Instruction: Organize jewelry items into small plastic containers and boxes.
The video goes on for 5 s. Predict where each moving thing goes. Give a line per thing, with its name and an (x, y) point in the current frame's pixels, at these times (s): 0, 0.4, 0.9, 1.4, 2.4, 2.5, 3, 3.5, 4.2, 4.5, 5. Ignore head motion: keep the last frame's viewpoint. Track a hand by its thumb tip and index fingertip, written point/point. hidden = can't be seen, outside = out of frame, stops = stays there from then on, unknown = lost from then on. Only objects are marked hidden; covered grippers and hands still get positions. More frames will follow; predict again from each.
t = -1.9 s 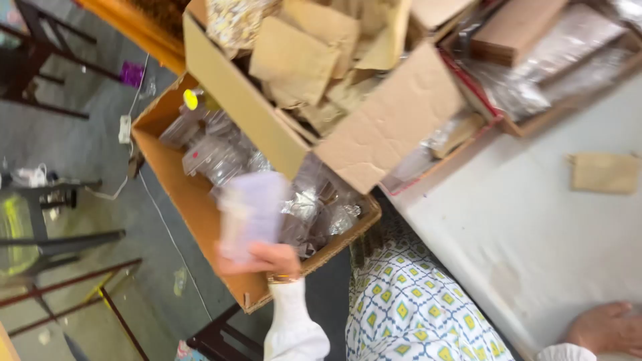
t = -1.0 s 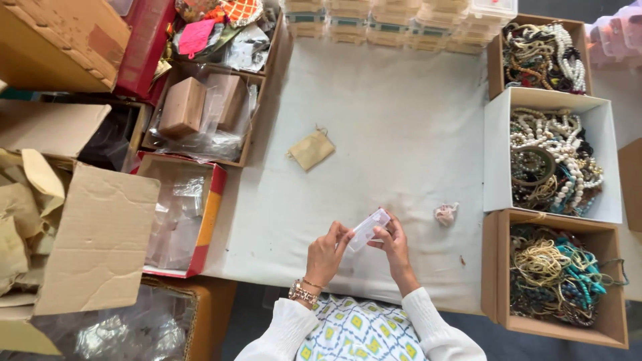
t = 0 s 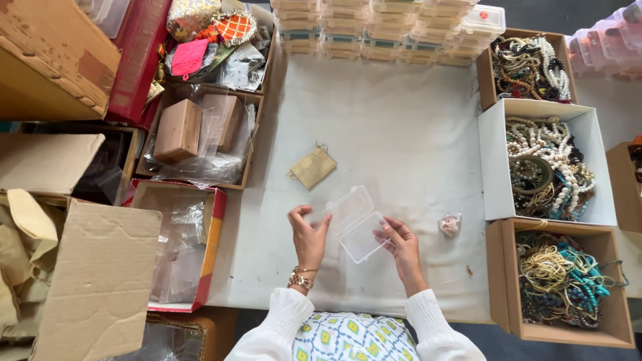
clear hinged plastic box with red dot: (360, 229) (366, 208) (369, 185) stops
crumpled pink wiping cloth: (449, 225) (449, 225) (462, 230) (413, 218) (365, 197) hidden hidden hidden (375, 193) (372, 205) (359, 206)
left hand: (330, 215)/(312, 206) (364, 237)/(353, 209) (365, 222)/(351, 191) (365, 226)/(351, 190) (358, 223)/(351, 190) (354, 220)/(351, 190) (360, 225)/(353, 190) stops
right hand: (386, 227)/(385, 218) (391, 213)/(392, 209) (435, 229)/(443, 215) (408, 218)/(422, 210) (346, 216)/(361, 194) (340, 225)/(353, 202) (343, 224)/(354, 200) (349, 225)/(357, 203) (356, 213)/(367, 197) (364, 224)/(373, 202) (358, 233)/(363, 211)

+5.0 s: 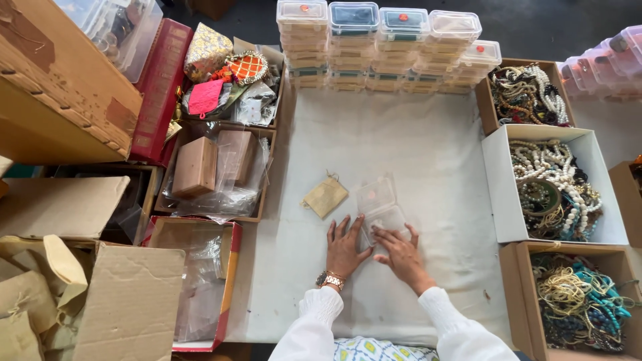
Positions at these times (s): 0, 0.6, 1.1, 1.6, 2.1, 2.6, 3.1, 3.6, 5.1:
right hand: (371, 257)/(374, 235) (380, 248)/(380, 225) (377, 246)/(382, 222) (377, 239)/(385, 217) (384, 243)/(388, 227) (377, 239)/(387, 217) (378, 241)/(384, 217) (368, 242)/(374, 220) (365, 236)/(376, 234)

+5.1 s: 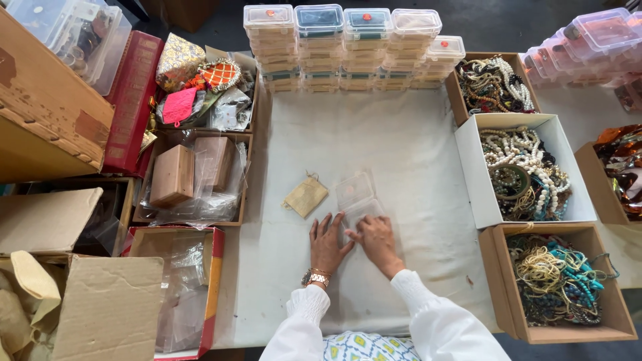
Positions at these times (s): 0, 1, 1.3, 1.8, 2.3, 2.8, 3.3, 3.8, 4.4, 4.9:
small tan drawstring pouch: (306, 197) (306, 197) (306, 197) (311, 199) (302, 207) (357, 203) (363, 213) stops
left hand: (354, 241)/(341, 212) (356, 240)/(339, 211) (327, 221)/(318, 206) (306, 203)/(291, 184) (299, 206)/(293, 205) (351, 201)/(347, 194) (359, 207)/(357, 203) (360, 213)/(358, 208) (348, 219)/(347, 212) (354, 224)/(351, 216)
right hand: (346, 230)/(357, 228) (375, 236)/(379, 218) (377, 236)/(380, 217) (376, 237)/(382, 218) stops

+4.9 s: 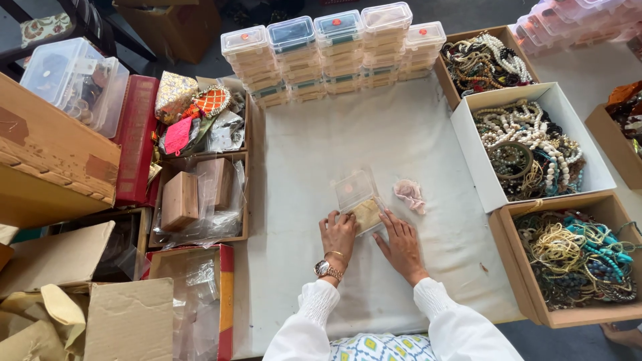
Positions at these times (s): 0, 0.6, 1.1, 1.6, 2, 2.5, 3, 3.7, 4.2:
left hand: (356, 223)/(353, 216) (355, 231)/(357, 215) (354, 230)/(355, 216) (338, 231)/(331, 222) (347, 227)/(343, 218) (346, 228)/(345, 219) (343, 222)/(335, 214) (341, 211)/(329, 198) (338, 200)/(342, 202)
right hand: (375, 235)/(382, 214) (361, 232)/(356, 210) (360, 225)/(357, 212) (384, 220)/(386, 201) (374, 223)/(378, 208) (376, 221)/(376, 210) (376, 226)/(379, 207) (372, 234)/(386, 204) (371, 231)/(390, 201)

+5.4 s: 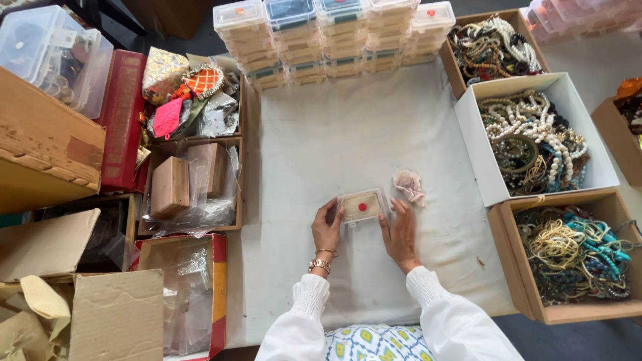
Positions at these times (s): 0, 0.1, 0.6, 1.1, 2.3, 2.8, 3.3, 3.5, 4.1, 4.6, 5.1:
crumpled pink wiping cloth: (408, 187) (408, 187) (403, 183) (400, 186) (365, 197) (368, 204) (364, 214) (371, 191) (366, 194) (367, 207) (366, 198)
left hand: (342, 209)/(335, 200) (341, 210)/(333, 200) (359, 227)/(334, 199) (355, 224)/(340, 199) (350, 222)/(340, 198) stops
right hand: (380, 215)/(392, 199) (385, 214)/(397, 199) (404, 192)/(408, 174) (401, 191)/(404, 178) (347, 220)/(370, 182) (353, 229)/(369, 189) (350, 246)/(362, 201) (348, 221)/(368, 183) (342, 223)/(360, 185) (351, 239)/(363, 196) (354, 224)/(367, 184)

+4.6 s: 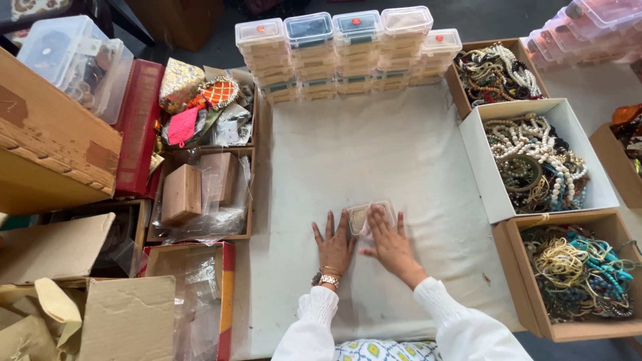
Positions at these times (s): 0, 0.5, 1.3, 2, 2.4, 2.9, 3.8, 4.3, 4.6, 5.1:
crumpled pink wiping cloth: (373, 221) (372, 212) (353, 231) (361, 224) hidden hidden hidden hidden hidden hidden
right hand: (357, 252)/(370, 209) (360, 237)/(373, 198) (339, 257)/(350, 214) (353, 243)/(363, 206) (371, 236)/(360, 215) (368, 228)/(363, 206) (354, 235)/(350, 214) (367, 243)/(358, 226) (378, 233)/(373, 212) (368, 220)/(369, 199)

